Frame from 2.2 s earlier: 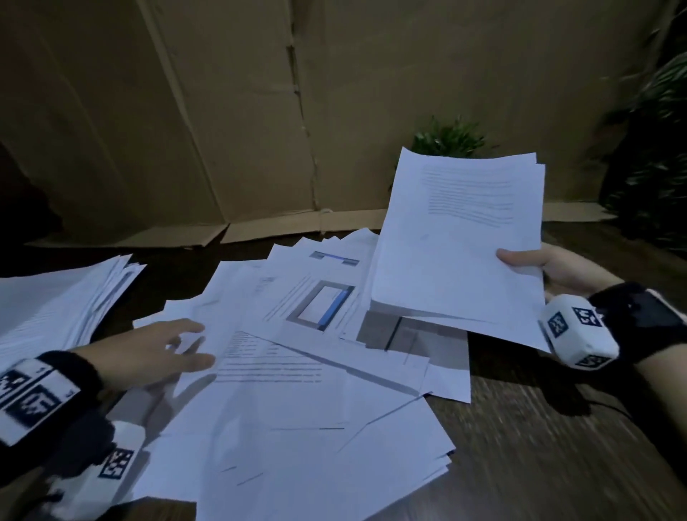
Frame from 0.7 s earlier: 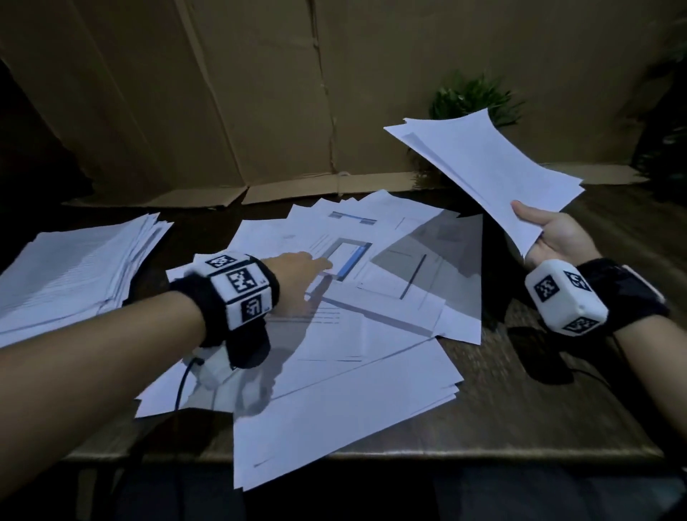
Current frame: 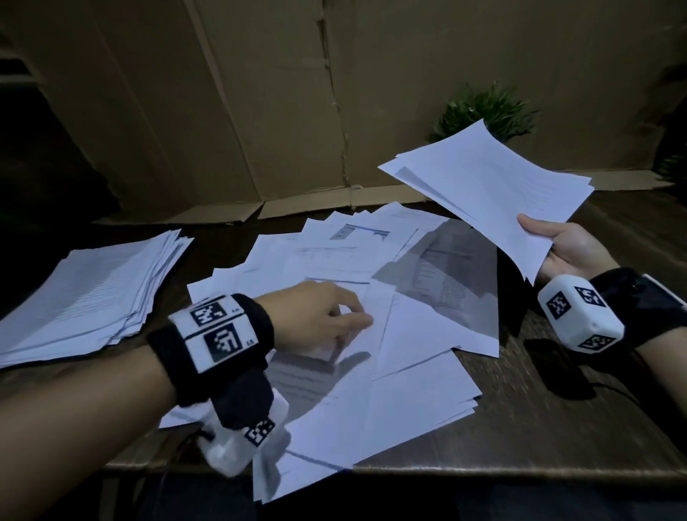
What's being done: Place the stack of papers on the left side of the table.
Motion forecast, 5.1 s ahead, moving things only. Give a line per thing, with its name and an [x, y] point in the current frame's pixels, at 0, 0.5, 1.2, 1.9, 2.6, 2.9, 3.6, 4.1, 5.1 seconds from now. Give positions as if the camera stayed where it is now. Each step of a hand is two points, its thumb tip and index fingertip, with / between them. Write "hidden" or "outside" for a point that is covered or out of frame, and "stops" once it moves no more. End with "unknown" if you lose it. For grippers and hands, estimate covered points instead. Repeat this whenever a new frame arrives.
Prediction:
gathered stack of white printed papers: [492, 193] [485, 198] [464, 212] [435, 268] [475, 213] [502, 186] [495, 191] [491, 191] [485, 207]
sheet with blue dialog box picture: [327, 338] [300, 388] [282, 393] [268, 230] [457, 204] [493, 181] [491, 180] [486, 181] [475, 199]
sheets with two tables and paragraphs: [316, 317] [316, 317] [316, 317] [316, 317] [316, 317] [316, 317] [314, 304] [300, 300] [307, 306]
left hand: [372, 321]/[364, 322] [266, 349]/[242, 313] [195, 454]/[175, 420] [218, 260]/[219, 232] [265, 280]/[251, 268] [236, 312]/[217, 293] [274, 325]/[244, 300] [257, 300]/[242, 299] [255, 303]/[238, 302]
right hand: [516, 215]/[504, 199] [509, 218]/[494, 203] [490, 230]/[483, 227] [449, 272]/[427, 257] [491, 224]/[467, 204] [517, 215]/[491, 215] [512, 216]/[488, 219] [509, 214]/[479, 222] [505, 227]/[482, 231]

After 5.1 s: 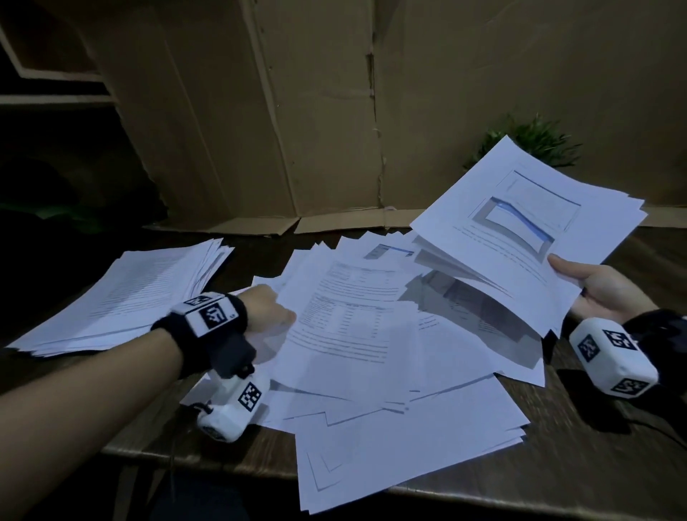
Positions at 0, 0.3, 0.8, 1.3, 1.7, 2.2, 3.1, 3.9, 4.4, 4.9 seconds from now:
gathered stack of white printed papers: [528, 236] [529, 235] [530, 236] [490, 277] [481, 290] [495, 285] [482, 263] [487, 177] [476, 171] [492, 196]
sheet with blue dialog box picture: [517, 228] [518, 226] [517, 228] [479, 263] [471, 273] hidden hidden hidden hidden hidden
sheets with two tables and paragraphs: [346, 320] [356, 324] [290, 269] [380, 84] [474, 52] [439, 266] [464, 251] [469, 172] [459, 166] [491, 196]
left hand: [293, 313]/[276, 311] [310, 327]/[289, 322] [238, 282]/[243, 291] [319, 127]/[346, 127] [398, 121]/[426, 122] [378, 265]/[402, 251] [413, 268]/[394, 242] [409, 228]/[410, 211] [417, 259]/[428, 279] [419, 260]/[432, 280]
right hand: [551, 257]/[522, 260] [547, 256]/[524, 267] [548, 258]/[530, 268] [523, 273]/[502, 260] [515, 282]/[492, 272] [509, 284]/[483, 272] [518, 283]/[490, 263] [513, 271]/[489, 244] [519, 262]/[494, 239] [521, 272]/[500, 248]

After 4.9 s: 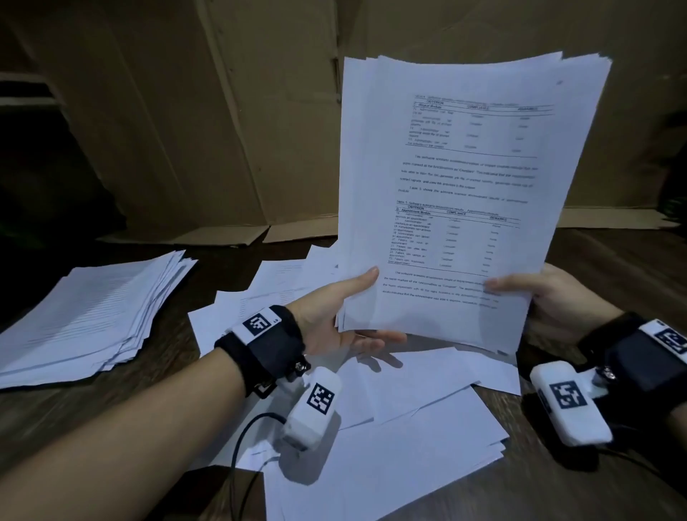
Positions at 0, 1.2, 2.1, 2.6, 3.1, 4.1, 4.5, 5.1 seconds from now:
gathered stack of white printed papers: [456, 204] [478, 169] [454, 193] [403, 238] [385, 256] [498, 193] [486, 199] [486, 207]
sheets with two tables and paragraphs: [456, 204] [478, 169] [454, 193] hidden hidden hidden hidden hidden
sheet with two-column list: hidden [294, 358] [289, 249] [372, 255] [377, 262] [498, 193] [486, 199] [486, 207]
sheet of plain text paragraphs: hidden [378, 351] [378, 351] [378, 351] [378, 351] [378, 351] [326, 352] [322, 323]
left hand: [385, 272]/[400, 291] [236, 338]/[200, 325] [226, 210]/[240, 204] [294, 225]/[297, 223] [310, 230]/[303, 226] [238, 337]/[210, 319] [299, 342]/[264, 347] [274, 303]/[268, 299]
right hand: [488, 282]/[467, 257] [491, 256]/[477, 229] [482, 268]/[466, 246] [457, 314]/[437, 315] [457, 332]/[434, 329] [511, 257]/[501, 242] [510, 260]/[496, 244] [501, 267]/[493, 250]

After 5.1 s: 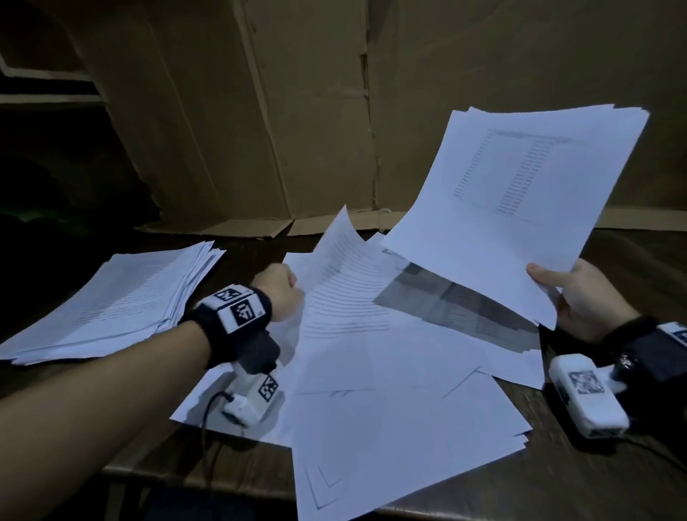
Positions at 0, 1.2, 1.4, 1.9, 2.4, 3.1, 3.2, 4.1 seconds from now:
gathered stack of white printed papers: [515, 204] [447, 260] [525, 191] [550, 194] [551, 192] [550, 194] [551, 195] [461, 249]
sheet of plain text paragraphs: [354, 306] [438, 255] [525, 191] [554, 189] [555, 187] [552, 188] [554, 190] hidden
sheet with grey screenshot above text: [361, 273] [361, 273] [361, 273] [361, 273] [374, 279] [368, 274] [369, 265] [475, 241]
left hand: [300, 293]/[294, 288] [373, 235]/[358, 232] [320, 270]/[311, 273] [306, 301]/[285, 281] [325, 304]/[300, 291] [319, 272]/[319, 265] [319, 264]/[317, 261] [380, 266]/[380, 262]
right hand: [529, 265]/[521, 248] [497, 279]/[477, 261] [539, 250]/[529, 224] [563, 242]/[558, 222] [558, 249]/[551, 226] [556, 249]/[551, 225] [557, 249]/[552, 225] [503, 287]/[480, 265]

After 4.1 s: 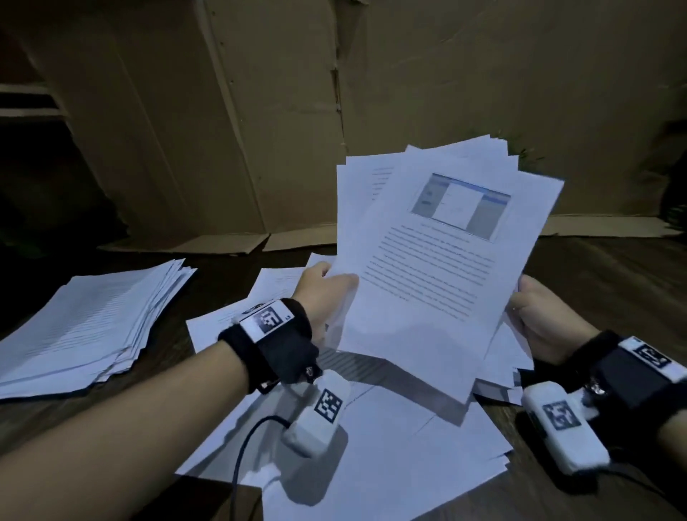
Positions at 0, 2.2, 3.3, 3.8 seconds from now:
gathered stack of white printed papers: [435, 263] hidden [472, 244] [472, 259]
sheet with grey screenshot above text: [440, 263] hidden [478, 254] [478, 267]
text sheets with header table: hidden hidden [342, 355] [292, 375]

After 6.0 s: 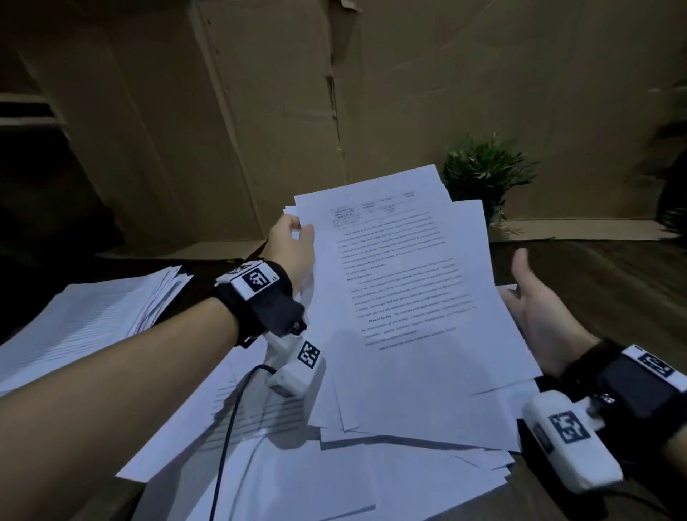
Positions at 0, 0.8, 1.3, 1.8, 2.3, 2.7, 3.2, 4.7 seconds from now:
gathered stack of white printed papers: [419, 322] [421, 281] [442, 265] [464, 242] [464, 243] [458, 248] [453, 251] [438, 264]
text sheets with header table: [403, 301] [411, 266] [433, 255] [459, 237] [459, 238] [453, 241] [450, 246] hidden
sheet with three tables: hidden hidden [309, 323] [308, 334] [309, 333] [310, 338] [278, 237] [409, 238]
left hand: [307, 223]/[310, 231] [346, 253]/[344, 240] [307, 299]/[295, 286] [245, 356]/[220, 321] [264, 347]/[248, 302] [261, 338]/[251, 311] [228, 264]/[239, 247] [344, 290]/[318, 249]
right hand: [504, 253]/[450, 293] [465, 296]/[440, 296] [467, 303]/[447, 273] [482, 290]/[464, 266] [480, 290]/[460, 264] [478, 292]/[457, 264] [474, 295]/[455, 266] [468, 304]/[443, 278]

